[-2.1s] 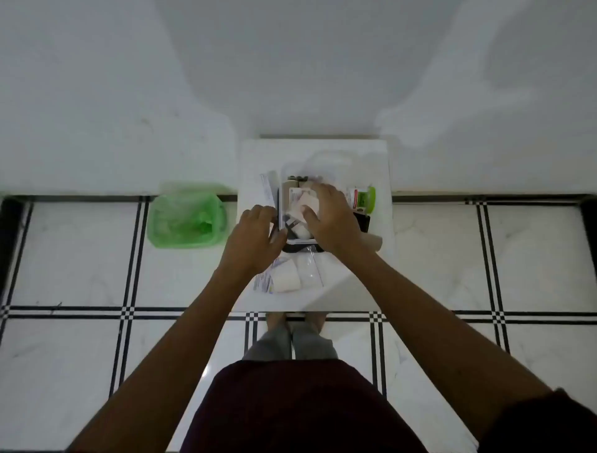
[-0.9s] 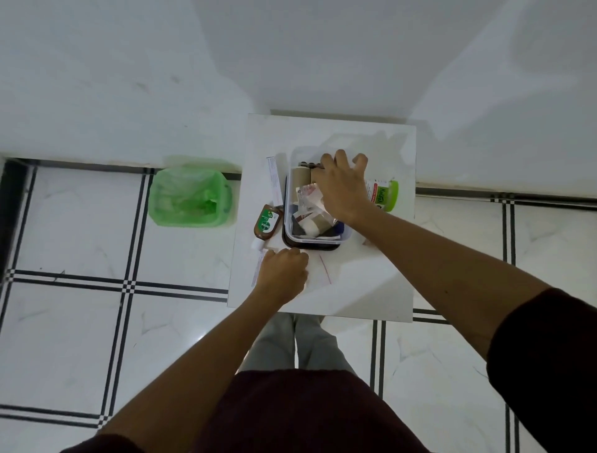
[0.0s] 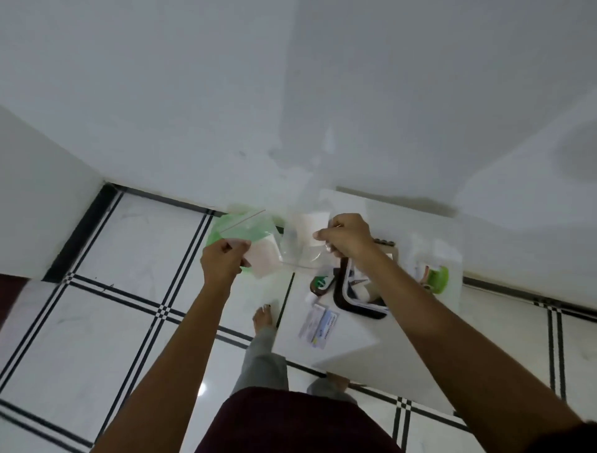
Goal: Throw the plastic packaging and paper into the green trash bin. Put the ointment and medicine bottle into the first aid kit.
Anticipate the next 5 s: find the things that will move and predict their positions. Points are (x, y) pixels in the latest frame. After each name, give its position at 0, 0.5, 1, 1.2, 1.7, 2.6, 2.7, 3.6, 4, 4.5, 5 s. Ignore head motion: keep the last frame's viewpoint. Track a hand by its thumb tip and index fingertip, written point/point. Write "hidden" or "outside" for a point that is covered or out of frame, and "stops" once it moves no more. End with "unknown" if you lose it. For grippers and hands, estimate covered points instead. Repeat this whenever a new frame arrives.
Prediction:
clear plastic bag with pale pad: (257, 248) (220, 244) (245, 251) stops
clear plastic bag with pale pad: (310, 235) (253, 240) (259, 241) stops
blue and white printed packet: (319, 326) (319, 326) (319, 326) (319, 326) (319, 326) (321, 317) (325, 315) (391, 283) (391, 290) (385, 279) (385, 279)
tan bandage roll: (428, 321) (428, 321) (428, 321) (428, 321) (428, 321) (428, 321) (428, 321) (431, 287) (393, 254) (380, 267) (397, 257)
white jar with green lid: (432, 277) (432, 277) (432, 277) (432, 277) (432, 277) (432, 277) (432, 277) (432, 277) (432, 277) (432, 277) (421, 269)
left hand: (248, 244)/(247, 246) (203, 228)/(200, 230) (220, 238)/(218, 241) (218, 241)/(218, 245) (253, 231)/(255, 230) (334, 331)/(303, 312) (336, 330)/(308, 313) (368, 279)/(356, 274) (375, 292)/(370, 292) (329, 274)/(325, 265) (325, 289)/(315, 279)
right hand: (316, 237)/(329, 235) (244, 229)/(247, 228) (247, 239)/(253, 241) (247, 240)/(250, 241) (264, 231)/(266, 228) (384, 313)/(385, 314) (390, 310)/(393, 312) (419, 295)/(434, 287) (385, 265)/(388, 251) (375, 275)/(378, 268) (422, 284)/(423, 259)

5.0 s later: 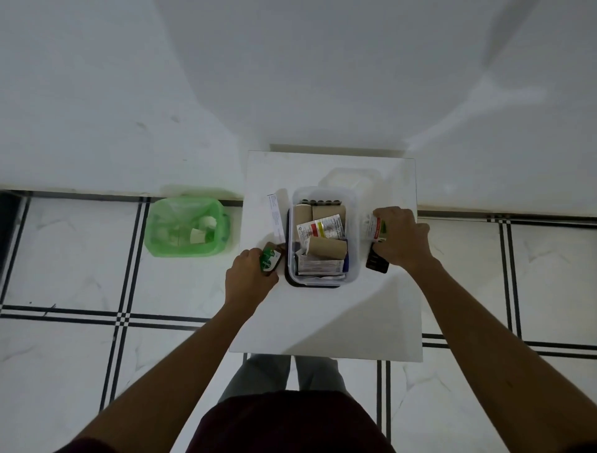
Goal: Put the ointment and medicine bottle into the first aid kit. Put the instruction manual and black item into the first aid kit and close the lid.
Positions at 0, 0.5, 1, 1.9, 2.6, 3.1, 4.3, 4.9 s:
brown bottle with green label: (270, 259) (249, 254) (335, 262) (328, 256) (324, 260) stops
white jar with green lid: (376, 227) (384, 214) (326, 205) (324, 213) stops
long white ointment box: (276, 218) (276, 218) (276, 218) (276, 218) (277, 214) (268, 210) (302, 236) (300, 240)
black blister pack: (378, 261) (378, 261) (378, 261) (378, 261) (374, 256) (376, 252) (335, 243) (324, 246)
left hand: (274, 273)/(262, 264) (251, 273)/(242, 253) (326, 274)/(334, 245) (320, 264)/(322, 264) (281, 213)/(270, 222) (278, 204)/(263, 208) (295, 243)/(290, 230) (289, 246)/(292, 238)
right hand: (379, 244)/(376, 216) (375, 235)/(388, 203) (321, 224)/(326, 188) (328, 216)/(330, 210) (371, 271)/(379, 243) (371, 256)/(386, 245) (338, 238)/(339, 228) (342, 234)/(351, 241)

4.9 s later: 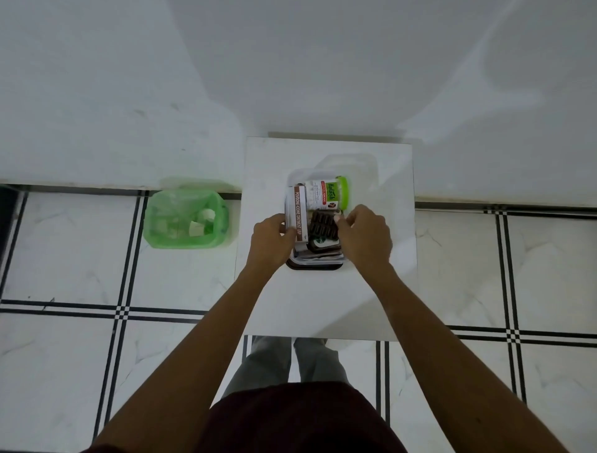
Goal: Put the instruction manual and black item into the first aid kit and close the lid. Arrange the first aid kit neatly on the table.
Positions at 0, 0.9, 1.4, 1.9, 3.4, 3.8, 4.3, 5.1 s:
long white ointment box: (300, 213) (278, 223) (278, 223) hidden hidden hidden hidden hidden
black blister pack: (324, 226) (298, 233) hidden hidden hidden hidden hidden hidden
black first aid kit lid: (314, 267) (343, 220) (326, 215) (310, 225) (311, 218) stops
clear plastic first aid box: (318, 218) (292, 228) (295, 236) (295, 236) (309, 207) (309, 199) (310, 191) (314, 204)
left hand: (289, 227)/(292, 219) (260, 239)/(268, 234) (275, 219)/(276, 222) (284, 213)/(276, 218) (285, 213)/(279, 218) (282, 176)/(281, 182) (284, 178)/(281, 180) (278, 177)/(276, 178)
right hand: (342, 214)/(350, 222) (362, 224)/(368, 226) (293, 240)/(299, 225) (345, 233)/(359, 225) (340, 213)/(342, 219) (332, 182)/(333, 186) (342, 182)/(341, 183) (340, 181)/(341, 188)

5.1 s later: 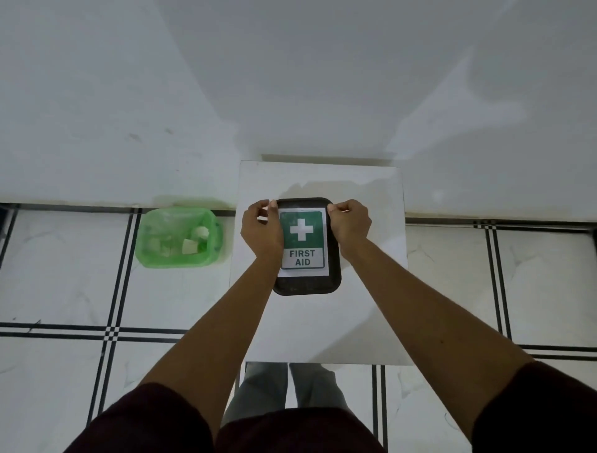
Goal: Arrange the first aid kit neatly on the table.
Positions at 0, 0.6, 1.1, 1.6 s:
black first aid kit lid: (306, 246) (303, 249) (302, 249) (308, 233)
clear plastic first aid box: (306, 248) (296, 255) (291, 250) (313, 240)
left hand: (271, 203)/(269, 203) (294, 246)/(285, 218) (290, 244)/(281, 216) (295, 234)/(285, 207)
right hand: (333, 206)/(334, 213) (306, 255)/(318, 225) (307, 252)/(318, 225) (318, 239)/(332, 214)

